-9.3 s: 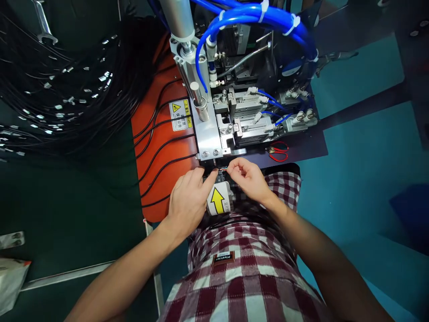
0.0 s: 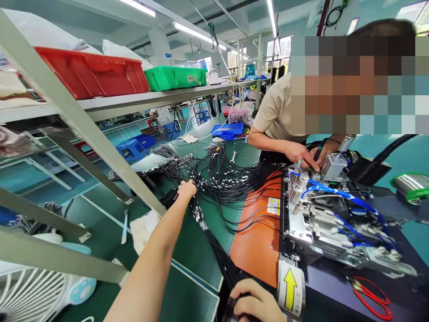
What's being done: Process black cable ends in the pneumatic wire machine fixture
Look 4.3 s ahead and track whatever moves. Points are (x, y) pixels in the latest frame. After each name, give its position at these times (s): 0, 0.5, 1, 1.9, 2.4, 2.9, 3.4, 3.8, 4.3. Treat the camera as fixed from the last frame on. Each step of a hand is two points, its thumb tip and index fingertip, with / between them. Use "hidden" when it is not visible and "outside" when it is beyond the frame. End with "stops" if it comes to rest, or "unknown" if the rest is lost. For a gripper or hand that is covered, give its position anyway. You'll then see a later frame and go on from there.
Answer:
bundle of black cables: (211, 240) (223, 243) (227, 250) (219, 258) (218, 254) (213, 261) (219, 259) (223, 248) (223, 255)
clear plastic wrap strip: (203, 224) (214, 222) (210, 230) (212, 237) (208, 237) (206, 243) (204, 242) (212, 228) (203, 237)
right hand: (238, 320)/(233, 319) (263, 305)/(252, 305) (281, 309)/(268, 308) (236, 306)/(239, 316) (238, 293)/(246, 306) (232, 304)/(241, 315) (241, 300)/(248, 313) (243, 291)/(246, 306) (245, 297)/(250, 312)

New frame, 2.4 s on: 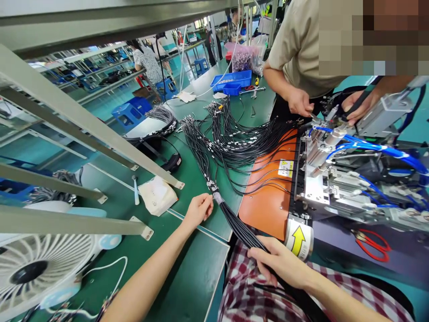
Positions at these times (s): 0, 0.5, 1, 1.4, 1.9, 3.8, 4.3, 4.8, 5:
bundle of black cables: (228, 215) (225, 223) (233, 221) (239, 214) (239, 221) hidden (225, 257) (210, 195) (209, 191)
clear plastic wrap strip: (217, 198) (216, 203) (214, 202) (220, 190) (212, 198) (165, 251) stops
left hand: (212, 193)/(211, 205) (221, 189)/(217, 196) (220, 200)/(216, 204) (201, 190)/(202, 186) (212, 199)/(212, 198) unknown
right hand: (249, 248)/(256, 257) (243, 257)/(252, 265) (252, 254)/(259, 263) (255, 250)/(257, 260) (256, 254)/(261, 264) unknown

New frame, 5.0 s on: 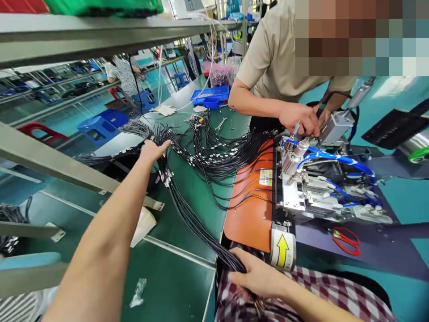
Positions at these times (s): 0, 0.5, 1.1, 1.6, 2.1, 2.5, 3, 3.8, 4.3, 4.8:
bundle of black cables: (186, 215) (200, 213) (187, 217) (198, 220) (189, 214) (183, 211) (191, 220) (195, 221) stops
black cable: hidden hidden hidden hidden hidden hidden (206, 225) (249, 223) (260, 218) (257, 216)
left hand: (176, 139)/(173, 135) (238, 252)/(242, 242) (222, 238)/(221, 231) (243, 242)/(243, 239) (213, 231)/(216, 229) (206, 226)/(203, 230) (202, 217)/(201, 221) (284, 243)/(289, 239) (303, 235)/(301, 231) (298, 231)/(294, 231)
right hand: (231, 283)/(226, 265) (254, 271)/(244, 252) (287, 245)/(282, 229) (284, 251)/(278, 242) (284, 252)/(278, 243) (281, 252)/(275, 244) (281, 252)/(275, 241) (296, 242)/(294, 237) (309, 232)/(302, 234) (302, 231)/(298, 235)

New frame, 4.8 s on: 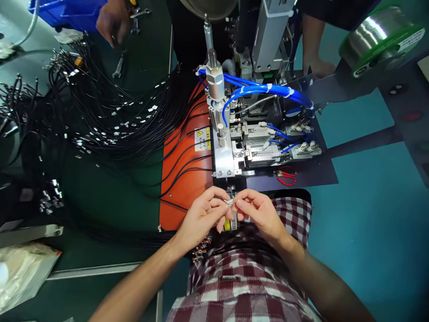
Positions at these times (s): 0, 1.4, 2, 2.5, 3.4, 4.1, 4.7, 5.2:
left hand: (230, 205)/(230, 202) (225, 203)/(225, 199) (227, 204)/(224, 206) (224, 200)/(224, 205) (224, 200)/(221, 204) (224, 201)/(222, 204) stops
right hand: (236, 201)/(235, 203) (226, 209)/(229, 214) (227, 211)/(227, 216) (228, 207)/(228, 206) (227, 203)/(228, 207) stops

